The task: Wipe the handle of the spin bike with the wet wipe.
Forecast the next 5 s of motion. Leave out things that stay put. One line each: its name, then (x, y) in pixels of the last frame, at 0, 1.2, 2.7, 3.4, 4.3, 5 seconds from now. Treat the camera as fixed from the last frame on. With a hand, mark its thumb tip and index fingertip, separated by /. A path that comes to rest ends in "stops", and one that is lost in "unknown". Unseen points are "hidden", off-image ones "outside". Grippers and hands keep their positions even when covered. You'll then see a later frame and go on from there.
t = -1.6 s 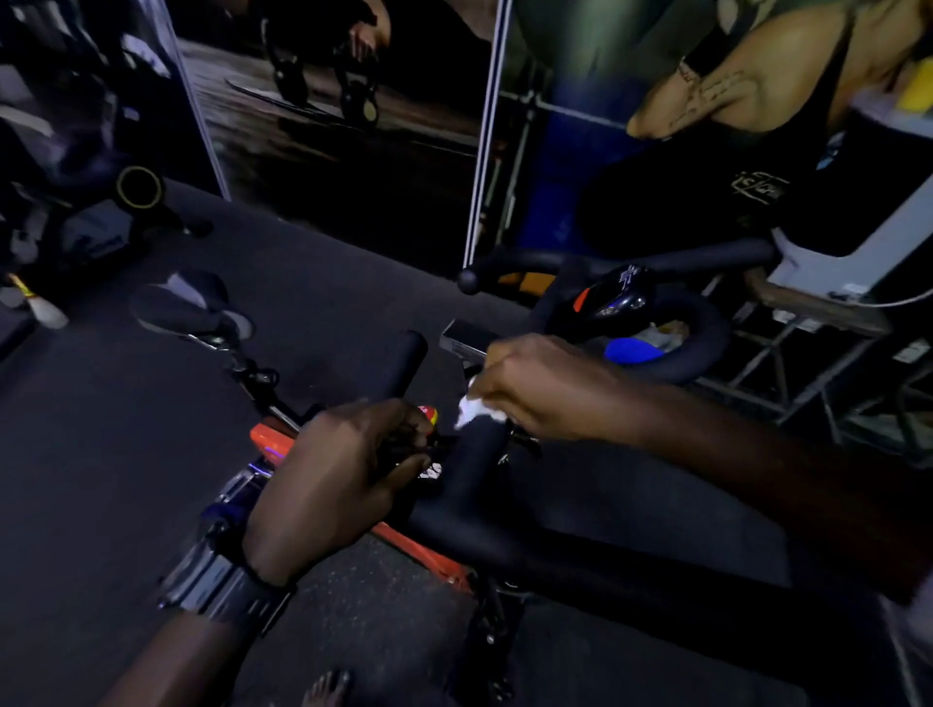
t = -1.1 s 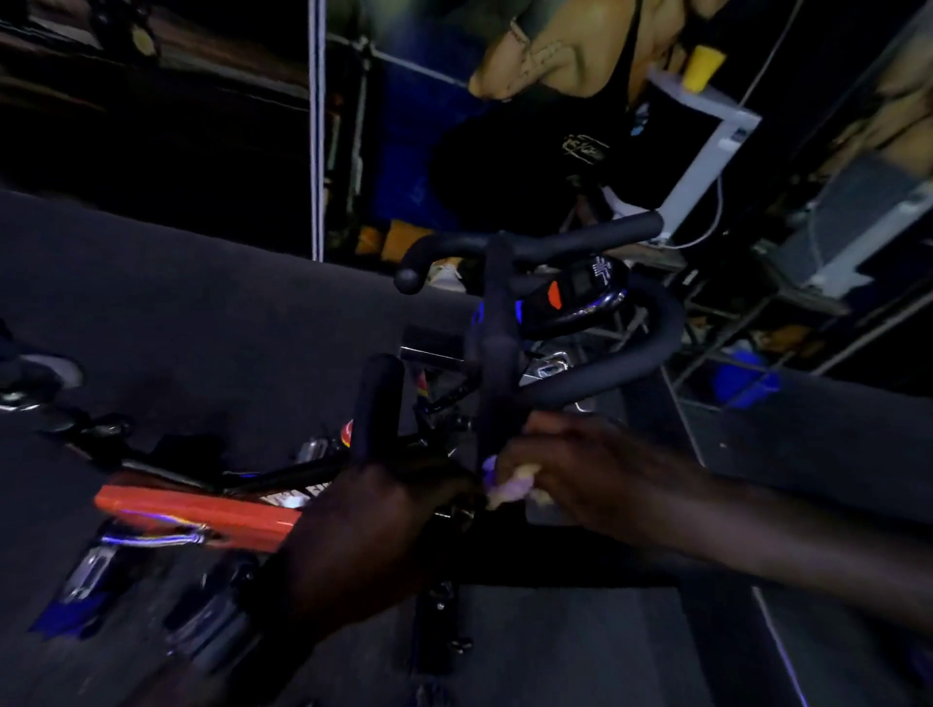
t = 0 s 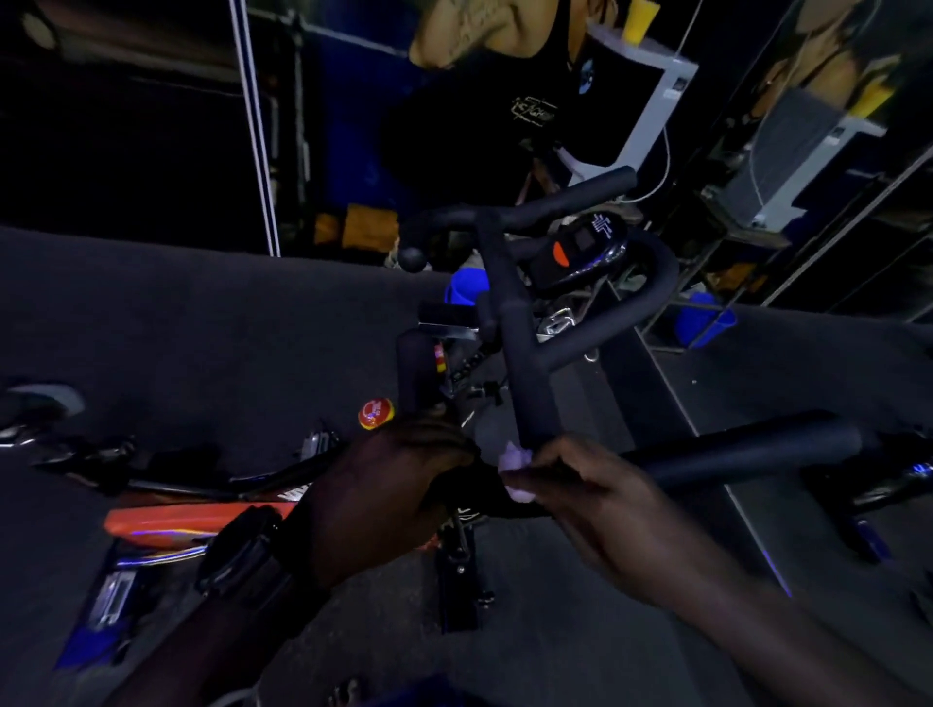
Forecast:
white wet wipe: (518, 471) hidden (510, 442) (521, 373) (557, 315) (542, 341)
left hand: (454, 498)/(471, 480) (378, 416)/(395, 377) (422, 354)/(432, 326) (499, 360)/(531, 347) (509, 335)/(520, 323) (501, 318)/(504, 287)
right hand: (522, 492)/(505, 488) (425, 455)/(416, 465) (531, 472)/(519, 461) (507, 380)/(511, 376) (538, 320)/(553, 327) (526, 374)/(535, 350)

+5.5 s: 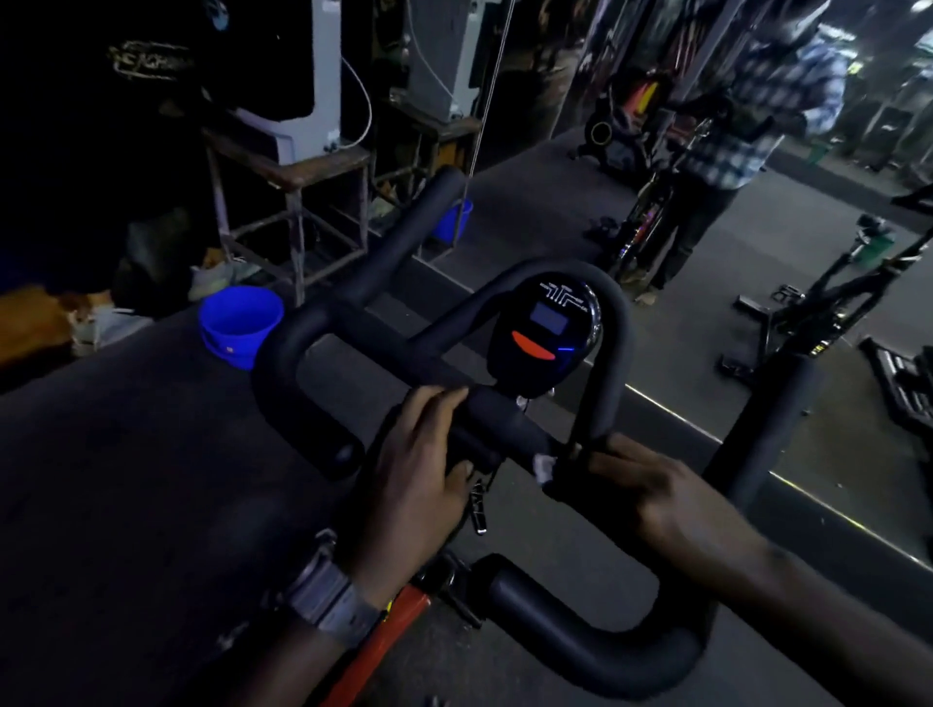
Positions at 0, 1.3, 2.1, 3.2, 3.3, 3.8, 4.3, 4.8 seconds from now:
white wet wipe: (544, 468) (405, 353) (567, 265) (607, 336) (614, 297) (625, 276) (604, 295) (574, 303)
left hand: (461, 468)/(469, 391) (390, 362)/(420, 356) (426, 306)/(430, 294) (509, 267)/(514, 266) (506, 267)/(515, 265) (513, 273)/(514, 265) (527, 261)/(518, 274) (475, 262)/(509, 282)
right hand: (557, 512)/(540, 485) (421, 348)/(422, 344) (523, 238)/(533, 224) (614, 338)/(607, 340) (636, 298)/(627, 308) (637, 277)/(634, 289) (594, 276)/(587, 284) (585, 337)/(570, 321)

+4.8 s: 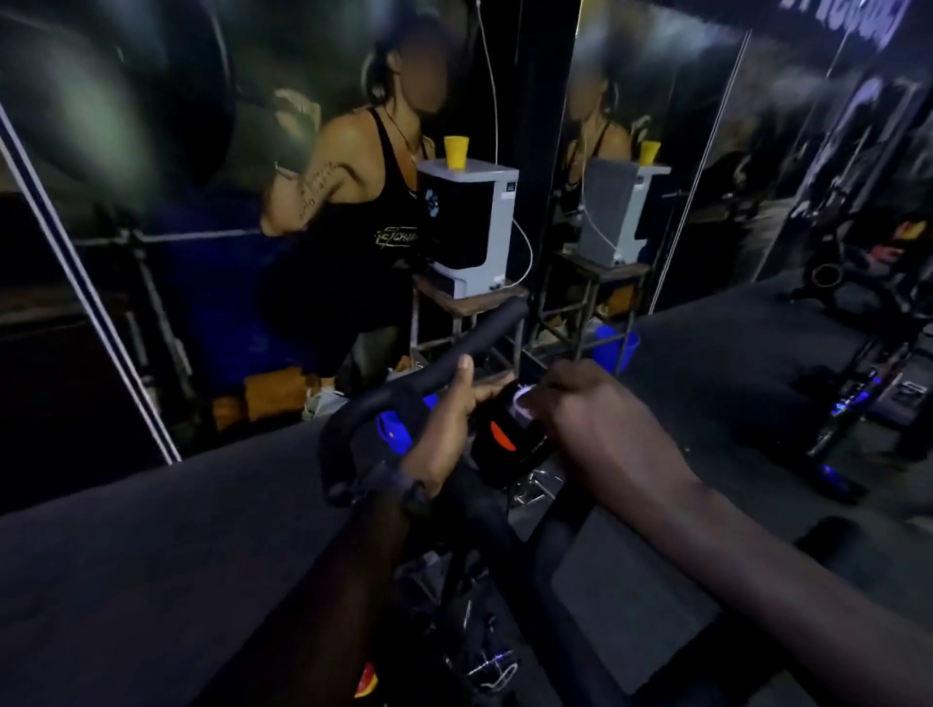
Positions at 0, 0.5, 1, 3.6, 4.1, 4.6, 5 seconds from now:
white wet wipe: (523, 401) (525, 391) (577, 373) (527, 381) (474, 405) (437, 394) (443, 399)
left hand: (465, 361)/(515, 386) (461, 347)/(521, 389) (486, 329)/(530, 369) unknown
right hand: (531, 433)/(519, 416) (525, 399)/(536, 399) (555, 377)/(572, 385) (526, 372)/(523, 386) (473, 404)/(474, 415) (431, 384)/(428, 393) (435, 393)/(440, 402)

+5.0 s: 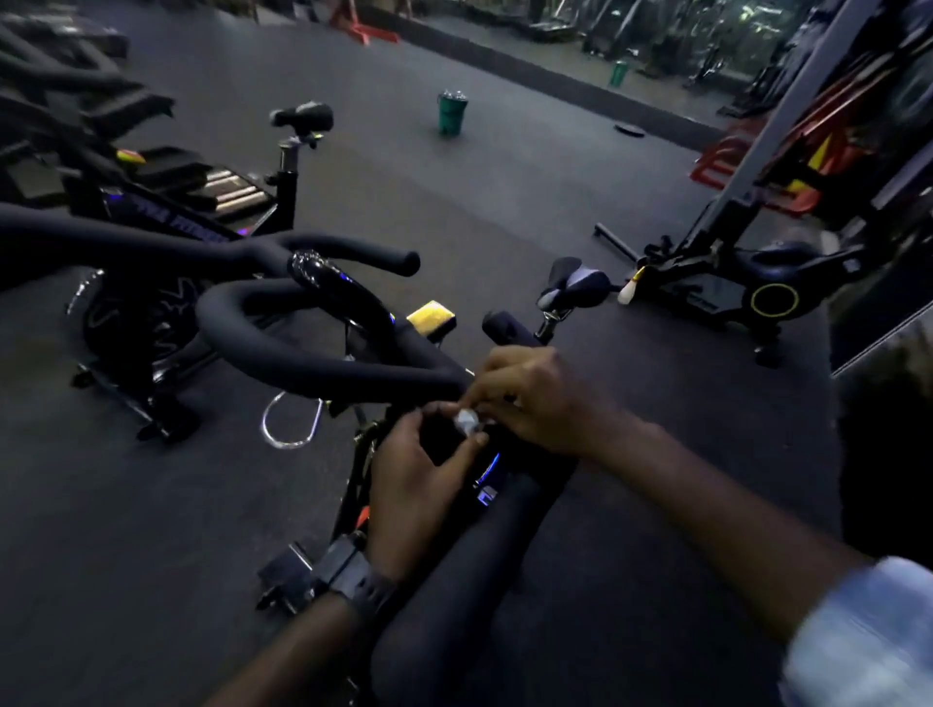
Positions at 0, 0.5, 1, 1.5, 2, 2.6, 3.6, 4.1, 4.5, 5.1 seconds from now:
white wet wipe: (468, 421) (521, 457) (545, 446) (519, 533) (477, 581) (558, 386) (521, 325) (518, 386) (478, 434) (350, 586)
left hand: (489, 444)/(470, 422) (452, 447)/(468, 429) (479, 513)/(493, 484) (417, 630)/(507, 550) outside/(473, 578) (487, 568)/(529, 514) (472, 566)/(492, 493) (465, 602)/(517, 517) (518, 666)/(520, 578) outside/(403, 704)
right hand: (480, 410)/(468, 412) (547, 460)/(539, 462) (559, 446)/(555, 443) (519, 547)/(494, 510) (502, 562)/(472, 547) (569, 381)/(550, 376) (530, 328)/(517, 327) (526, 406)/(527, 404) (596, 519)/(536, 494) (377, 691)/(365, 680)

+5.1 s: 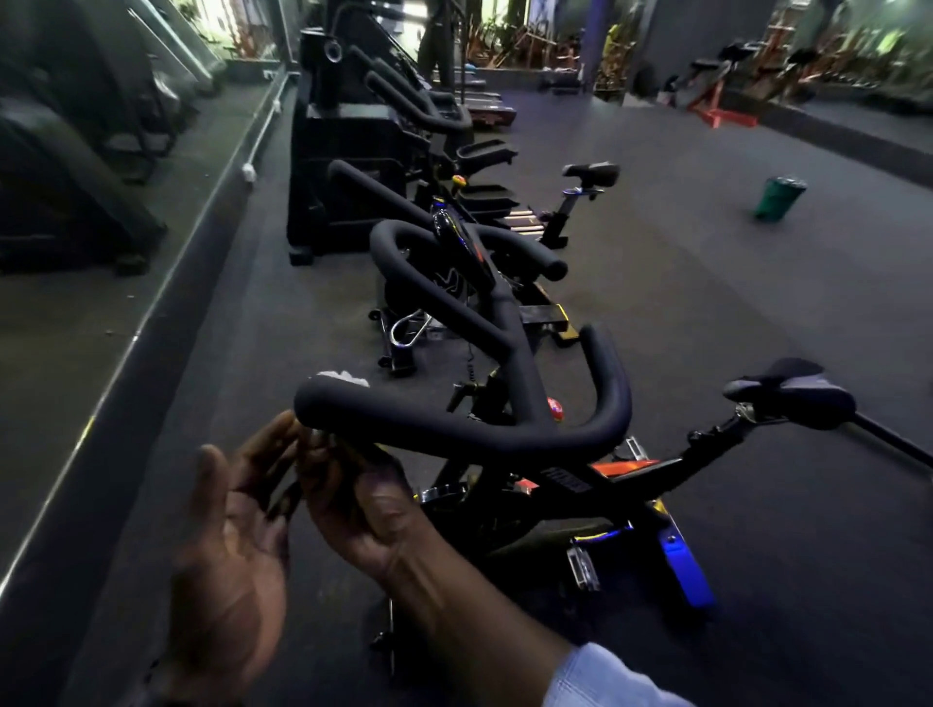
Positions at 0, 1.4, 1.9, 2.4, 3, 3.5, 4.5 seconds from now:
white wet wipe: (343, 379) hidden hidden hidden (836, 387) (810, 382) (822, 375)

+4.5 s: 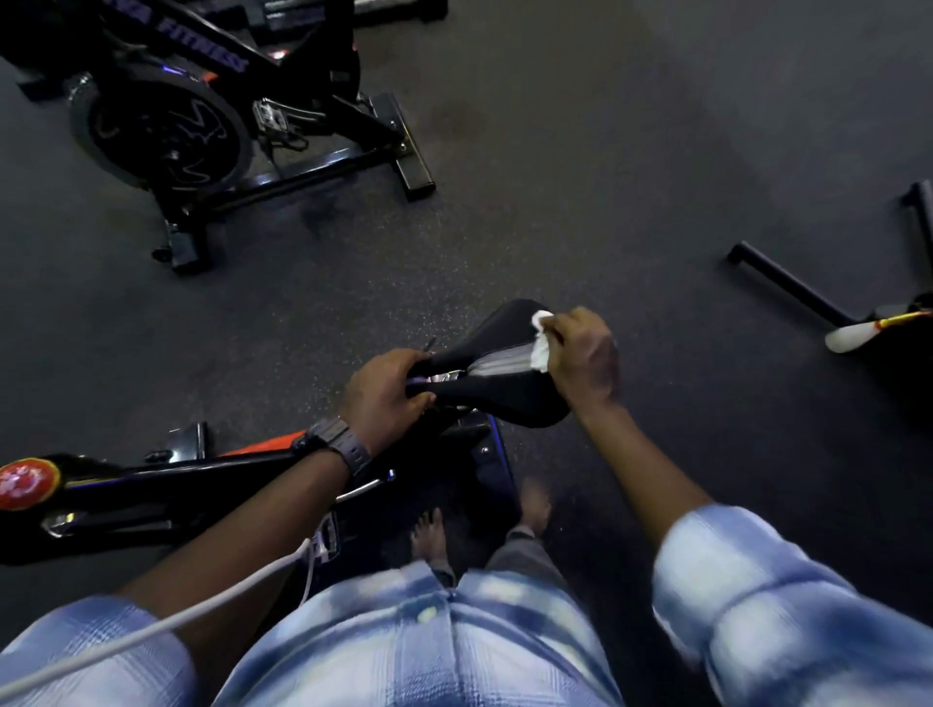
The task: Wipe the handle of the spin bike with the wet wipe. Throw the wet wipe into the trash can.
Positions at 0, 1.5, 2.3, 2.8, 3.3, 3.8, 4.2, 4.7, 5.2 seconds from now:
white wet wipe: (541, 341) (408, 385) (489, 349) (536, 328) (503, 397) (460, 420) (387, 436) (613, 241) outside
left hand: (430, 396)/(428, 357) (383, 405)/(375, 374) (376, 413)/(376, 370) (429, 410)/(419, 365) (436, 399)/(428, 356) (435, 399)/(431, 354) (390, 392)/(408, 352) (506, 208)/(507, 186) unknown
right hand: (548, 335)/(541, 326) (410, 386)/(402, 368) (368, 409)/(362, 401) (552, 326)/(547, 317) (516, 398)/(511, 396) (460, 419)/(463, 417) (397, 412)/(392, 400) (630, 224)/(621, 216) outside

